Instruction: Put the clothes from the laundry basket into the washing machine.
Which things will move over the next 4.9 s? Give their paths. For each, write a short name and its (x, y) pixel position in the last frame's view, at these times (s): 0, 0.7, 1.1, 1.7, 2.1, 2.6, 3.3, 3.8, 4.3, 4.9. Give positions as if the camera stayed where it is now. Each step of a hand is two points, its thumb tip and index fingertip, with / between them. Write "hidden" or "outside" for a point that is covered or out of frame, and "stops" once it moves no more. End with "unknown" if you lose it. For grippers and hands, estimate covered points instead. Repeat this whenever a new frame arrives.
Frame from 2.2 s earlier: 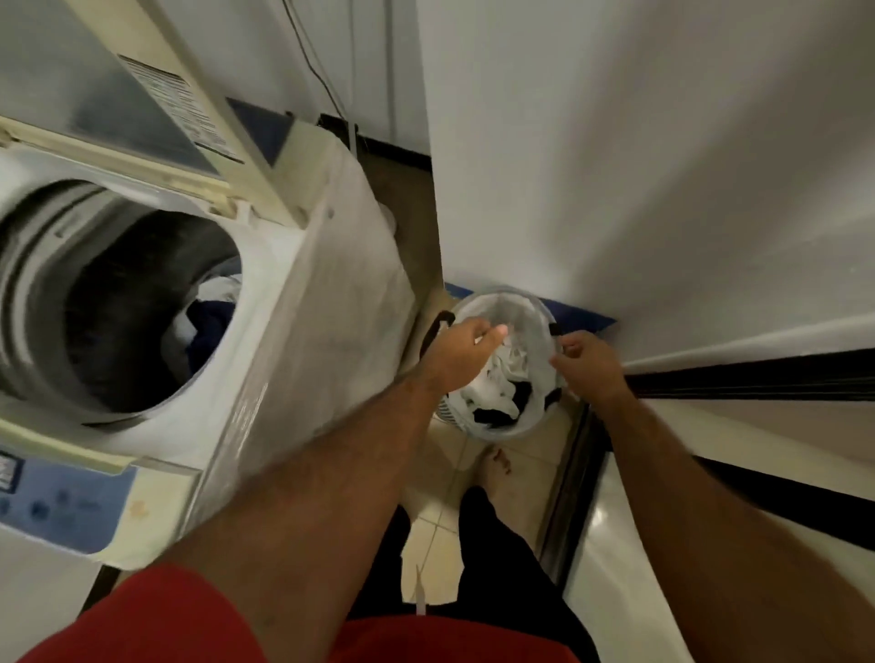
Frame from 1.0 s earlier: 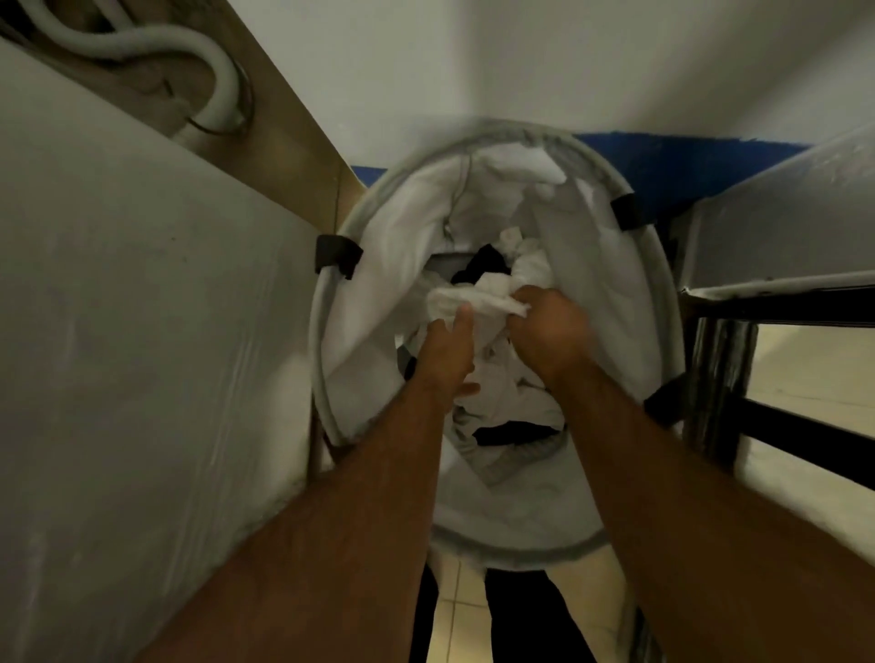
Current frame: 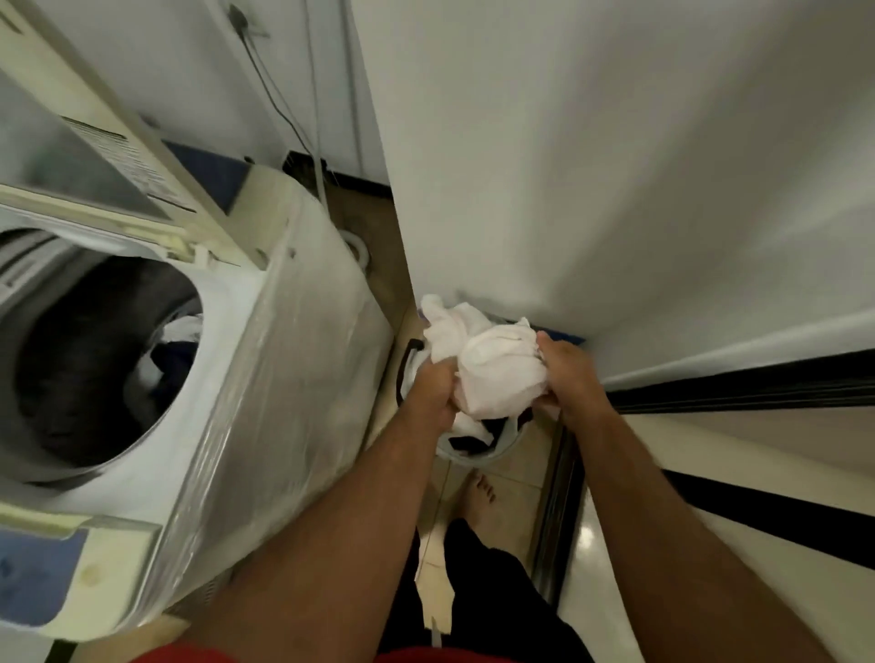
white garment: (484, 362) (440, 291) (236, 267) outside (67, 346) (116, 314) (167, 361) stops
white garment with printed label: hidden (457, 407) (457, 407) (457, 407) (457, 407) (457, 407) (457, 407) (457, 407) (457, 407) (459, 384)
left hand: (471, 352)/(469, 347) (390, 295)/(339, 215) (31, 229)/(136, 209) outside outside outside (280, 350)/(300, 315) (474, 364)/(461, 346) (481, 367)/(472, 372) (455, 381)/(448, 387)
right hand: (529, 332)/(524, 352) (455, 220)/(433, 233) (108, 89)/(137, 154) outside outside/(17, 364) (52, 319)/(96, 294) (357, 345)/(371, 338) (524, 386)/(539, 397) (501, 400)/(502, 399) (444, 417)/(457, 391)

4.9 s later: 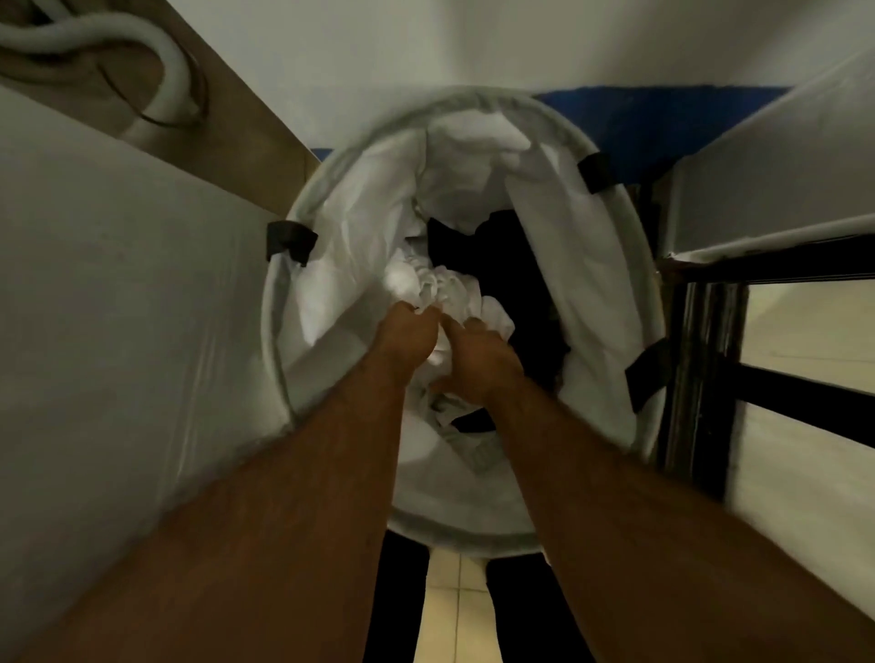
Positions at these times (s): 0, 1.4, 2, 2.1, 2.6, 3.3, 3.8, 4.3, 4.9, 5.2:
white garment with printed label: (448, 303) hidden hidden hidden hidden hidden hidden outside stops

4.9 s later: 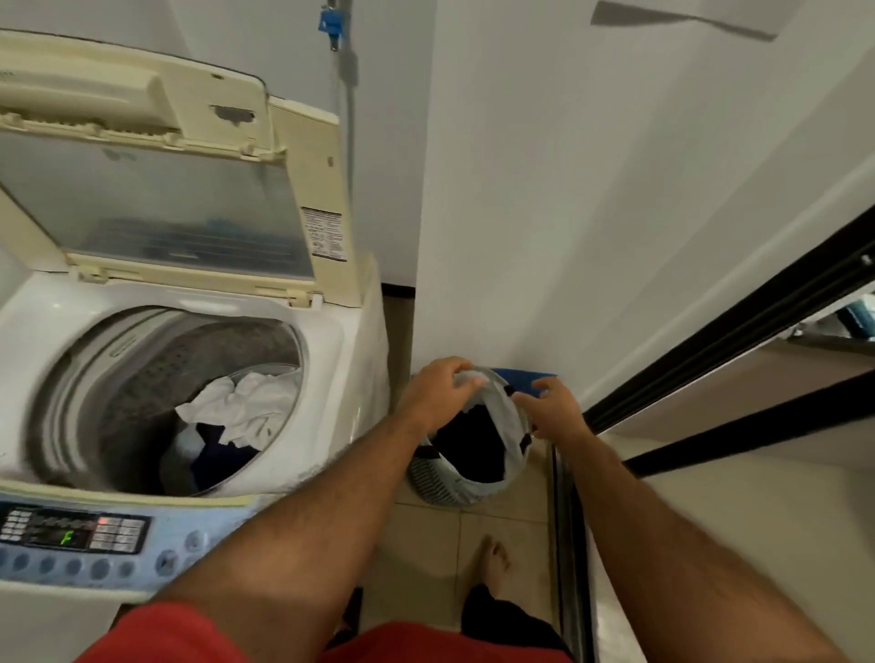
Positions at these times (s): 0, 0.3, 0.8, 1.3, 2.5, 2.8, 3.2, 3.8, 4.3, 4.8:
black garment: (472, 443) (472, 443) (472, 443) (472, 442) (504, 391) (513, 356) (534, 334) (574, 317) (502, 312) (177, 241)
left hand: (483, 378)/(473, 366) (514, 387)/(496, 377) (484, 402)/(472, 399) (466, 441)/(457, 432) (483, 390)/(484, 407) (478, 331)/(501, 367) (497, 332)/(510, 335) (573, 329)/(590, 314) (390, 241)/(398, 257) (159, 304)/(223, 303)
right hand: (509, 395)/(531, 388) (552, 401)/(563, 392) (503, 418)/(512, 414) (473, 454)/(498, 443) (524, 376)/(516, 382) (537, 330)/(524, 336) (570, 296)/(568, 289) (595, 287)/(581, 299) (533, 264)/(527, 269) (199, 183)/(162, 194)

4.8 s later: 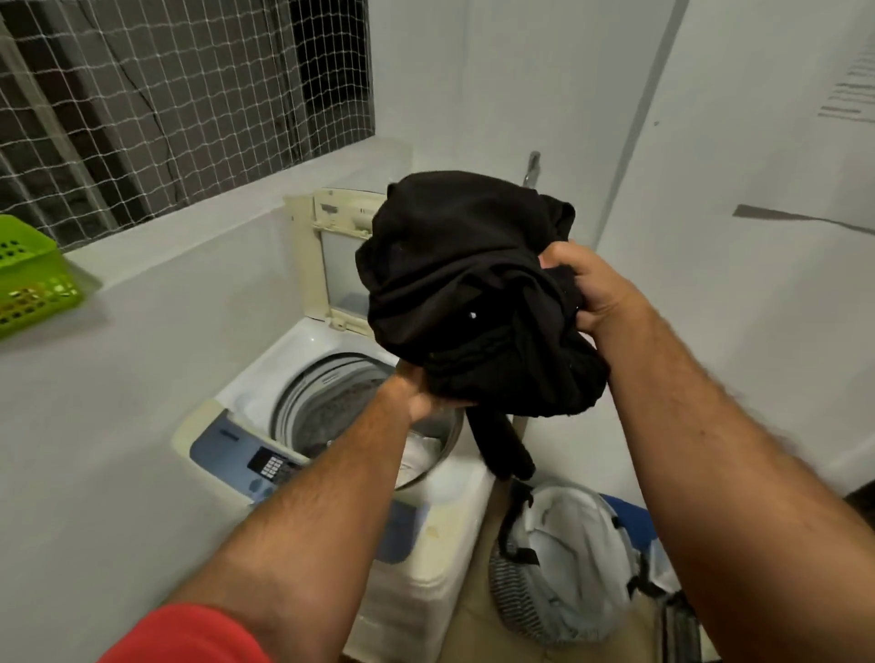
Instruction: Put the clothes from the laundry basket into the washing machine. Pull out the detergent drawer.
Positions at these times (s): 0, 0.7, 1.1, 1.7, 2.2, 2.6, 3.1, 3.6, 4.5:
black garment: (476, 298) (422, 339) (398, 349) (381, 395) (374, 419) (361, 461) stops
left hand: (434, 334)/(460, 344) (382, 274)/(406, 284) (372, 331)/(388, 332) (331, 360)/(332, 355) (319, 378)/(326, 376) (337, 368)/(336, 380) (364, 388)/(362, 385) (366, 360)/(373, 367) (356, 334)/(364, 357)
right hand: (535, 268)/(515, 270) (444, 318)/(423, 334) (416, 309)/(399, 317) (397, 378)/(409, 364) (386, 368)/(403, 361) (394, 381)/(404, 375) (407, 400)/(417, 395) (420, 379)/(416, 384) (392, 379)/(396, 373)

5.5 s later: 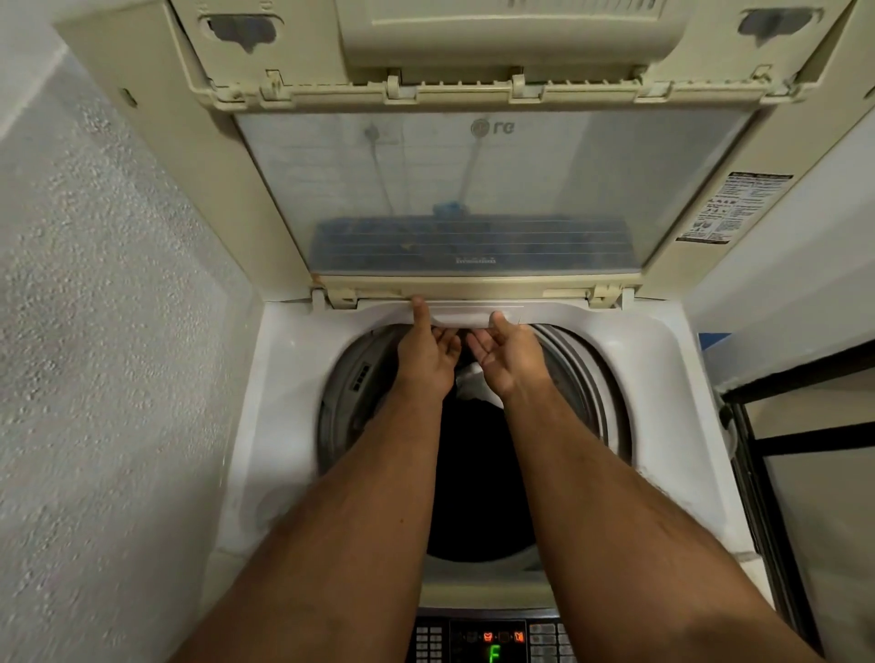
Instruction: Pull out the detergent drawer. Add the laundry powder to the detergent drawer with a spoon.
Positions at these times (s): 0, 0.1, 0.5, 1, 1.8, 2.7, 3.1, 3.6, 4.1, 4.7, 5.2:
detergent drawer: (461, 317) (461, 319) (472, 325) (470, 338) (469, 337) (471, 372) stops
left hand: (425, 298)/(448, 310) (425, 296)/(449, 311) (427, 306)/(446, 321) (427, 335)/(444, 343) (420, 339)/(431, 345) (403, 411)/(400, 396) (353, 458)/(335, 420) unknown
right hand: (491, 316)/(485, 312) (489, 316)/(484, 312) (495, 321)/(485, 320) (505, 336)/(489, 351) (504, 335)/(507, 350) (497, 399)/(503, 396) (433, 385)/(436, 417) unknown

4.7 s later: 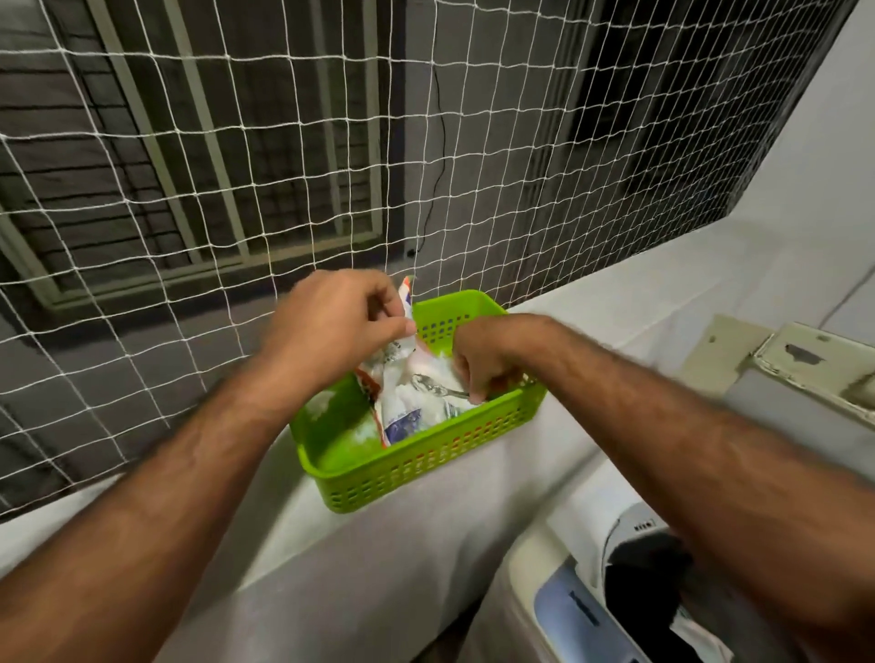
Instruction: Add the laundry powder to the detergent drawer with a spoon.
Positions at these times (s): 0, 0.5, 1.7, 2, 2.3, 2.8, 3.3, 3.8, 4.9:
metal spoon: (440, 390) (435, 384) (441, 363) (436, 367) (440, 364) (473, 331) (556, 308) (803, 402) (829, 584)
laundry powder bag: (410, 383) (415, 385) (421, 385) (422, 384) (420, 383) (430, 387) (486, 390) (486, 390) hidden
left hand: (417, 325)/(398, 319) (427, 337)/(405, 324) (404, 345)/(395, 334) (403, 345)/(394, 334) (406, 344)/(394, 334) (427, 309)/(416, 313) (528, 312)/(517, 312) (745, 447)/(732, 445) (747, 618)/(719, 557)
right hand: (481, 401)/(476, 390) (474, 395)/(474, 389) (455, 331)/(458, 335) (452, 342)/(448, 349) (465, 327)/(461, 334) (516, 304)/(510, 307) (602, 295)/(596, 295) (851, 403)/(846, 402) (840, 601)/(824, 592)

